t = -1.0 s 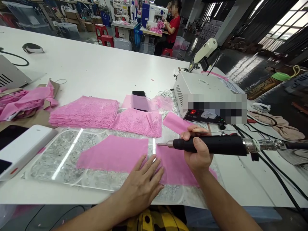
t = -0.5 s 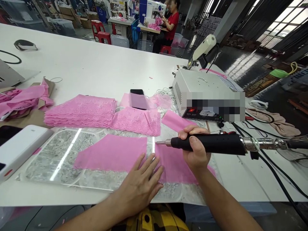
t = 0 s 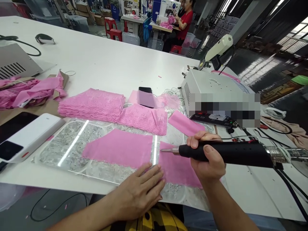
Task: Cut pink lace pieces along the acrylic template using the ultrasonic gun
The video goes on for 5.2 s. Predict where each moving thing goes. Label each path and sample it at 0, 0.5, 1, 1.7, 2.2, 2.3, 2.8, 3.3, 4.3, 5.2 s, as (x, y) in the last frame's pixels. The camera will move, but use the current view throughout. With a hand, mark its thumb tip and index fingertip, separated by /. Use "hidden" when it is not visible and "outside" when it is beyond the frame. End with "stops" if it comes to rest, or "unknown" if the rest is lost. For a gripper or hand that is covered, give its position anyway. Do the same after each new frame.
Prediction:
black ultrasonic gun: (236, 153) (234, 155) (239, 162) (270, 164) (257, 157) (255, 156) (258, 156) (279, 164) outside outside
pink lined lace piece: (180, 168) (179, 167) (179, 171) (188, 166) (185, 166) (185, 166) (184, 164) stops
left hand: (162, 195)/(166, 182) (161, 195)/(167, 182) (161, 199)/(166, 186) (166, 179)/(170, 166) (167, 175)/(169, 159) (168, 175)/(169, 159) (167, 173)/(168, 158) (167, 173)/(169, 158) (163, 172)/(169, 158) (163, 172)/(170, 157)
right hand: (205, 146)/(204, 141) (201, 147)/(202, 144) (208, 158)/(204, 152) (232, 148)/(233, 145) (223, 145)/(222, 141) (221, 144)/(221, 141) (226, 144)/(226, 141) (239, 149)/(239, 146) (263, 155)/(264, 154) (282, 172)/(283, 169)

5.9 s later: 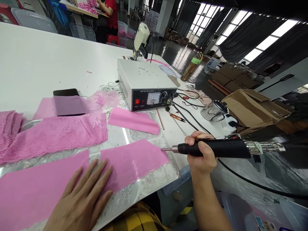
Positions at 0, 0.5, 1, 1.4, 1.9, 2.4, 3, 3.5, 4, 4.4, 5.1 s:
black ultrasonic gun: (223, 148) (221, 149) (230, 154) (231, 154) (227, 152) (228, 156) (203, 161) (175, 167) stops
pink lined lace piece: (132, 163) (132, 162) (131, 162) (132, 162) (132, 162) (136, 162) (135, 171) (49, 203) (52, 198) (48, 204) (24, 215)
pink lined lace piece: (35, 191) (35, 191) (35, 191) (35, 191) (35, 191) (35, 191) (35, 191) (35, 191) hidden hidden (57, 192)
left hand: (109, 192)/(115, 168) (110, 193)/(117, 169) (109, 194)/(116, 169) (110, 194)/(117, 170) (110, 194)/(117, 169) (136, 199)/(145, 188) (158, 151)/(156, 150) outside outside outside outside
right hand: (200, 144)/(199, 141) (198, 142)/(198, 141) (206, 147)/(206, 144) (207, 147)/(207, 143) (203, 146)/(203, 145) (215, 147)/(218, 145) unknown

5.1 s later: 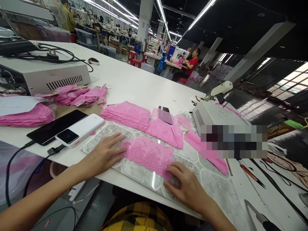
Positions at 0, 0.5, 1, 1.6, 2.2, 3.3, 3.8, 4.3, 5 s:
pink lined lace piece: (149, 155) (150, 152) (139, 93) (127, 110) (127, 110) hidden hidden hidden hidden
pink lined lace piece: (149, 156) (151, 153) (141, 95) hidden hidden hidden hidden hidden hidden
pink lace piece: hidden hidden hidden hidden (166, 131) (147, 157) (147, 155) stops
pink lace piece: hidden hidden hidden hidden hidden hidden (162, 128) (168, 127) (182, 121)
left hand: (122, 156)/(128, 150) (124, 146)/(125, 150) (122, 92)/(122, 90) (147, 134)/(149, 133) (153, 130)/(151, 130) (132, 143)/(134, 146) (146, 131)/(144, 131) (149, 126)/(148, 128) (179, 132)/(175, 128)
right hand: (168, 180)/(165, 172) (172, 161)/(173, 168) (158, 99)/(158, 102) (171, 142)/(169, 138) (176, 137)/(175, 141) (169, 148)/(165, 149) (157, 135)/(155, 137) (152, 132)/(152, 128) (201, 113)/(198, 117)

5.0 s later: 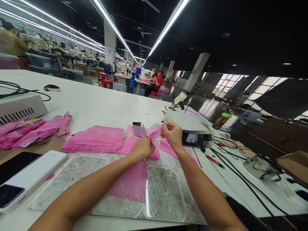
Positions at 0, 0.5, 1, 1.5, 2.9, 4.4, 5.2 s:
pink lace piece: (154, 134) (191, 190) (199, 195) (190, 184) stops
pink mesh lining piece: hidden hidden hidden (175, 149) (180, 151) (173, 172) (173, 171)
pink mesh lining piece: hidden hidden hidden (175, 150) (180, 152) (173, 173) (173, 173)
left hand: (154, 145)/(150, 142) (161, 186)/(161, 190) (164, 189)/(164, 185) (168, 150)/(168, 147) (171, 149)/(168, 149) (207, 201)/(203, 195) (202, 191)/(200, 195)
right hand: (164, 125)/(164, 128) (201, 187)/(204, 195) (204, 188)/(202, 187) (184, 158)/(183, 159) (190, 159)/(188, 159) (217, 199)/(213, 197) (216, 197)/(212, 196)

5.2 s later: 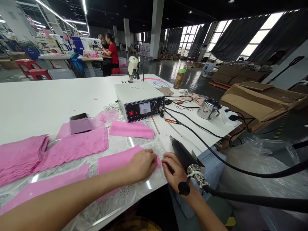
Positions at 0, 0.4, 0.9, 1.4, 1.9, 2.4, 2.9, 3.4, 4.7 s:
pink mesh lining piece: (120, 160) (119, 160) (118, 160) (118, 160) (118, 159) (118, 160) (138, 162) (51, 197) (49, 212)
pink mesh lining piece: (120, 162) (120, 161) (119, 161) (119, 161) (119, 161) (118, 162) (118, 181) (98, 194) (104, 183)
left hand: (153, 163)/(153, 167) (152, 161)/(152, 168) (153, 160)/(154, 164) (154, 159)/(155, 166) (154, 158)/(155, 165) (153, 159)/(154, 165) (129, 148)/(126, 152) outside outside
right hand: (165, 162)/(161, 163) (163, 164)/(160, 163) (163, 162)/(160, 164) (161, 161)/(158, 163) (160, 163)/(157, 162) (161, 162)/(158, 162) (154, 169)/(151, 167) (107, 169)/(104, 166) (83, 210)/(73, 219)

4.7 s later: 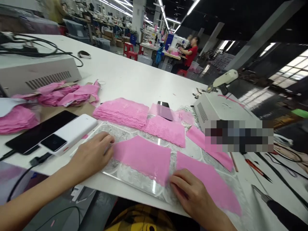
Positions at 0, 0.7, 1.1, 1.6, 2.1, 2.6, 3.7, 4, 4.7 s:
black ultrasonic gun: (286, 217) (286, 217) (286, 217) (286, 217) (286, 217) (286, 217) outside outside outside
pink mesh lining piece: (143, 157) (150, 142) stops
pink mesh lining piece: (208, 180) (211, 177) (217, 176) (214, 173) (222, 177) (223, 177) (219, 177) (220, 177) (215, 176)
left hand: (115, 147)/(116, 148) (183, 179)/(196, 169) (178, 176)/(195, 170) (226, 204)/(238, 196) (222, 206)/(245, 206) (224, 207)/(246, 209) (224, 207)/(239, 206) (223, 206)/(238, 205) (224, 209)/(233, 205)
right hand: (177, 182)/(169, 182) (254, 210)/(244, 196) (256, 215)/(246, 204) (256, 226)/(249, 212) (260, 227)/(251, 214) (258, 226)/(252, 213) unknown

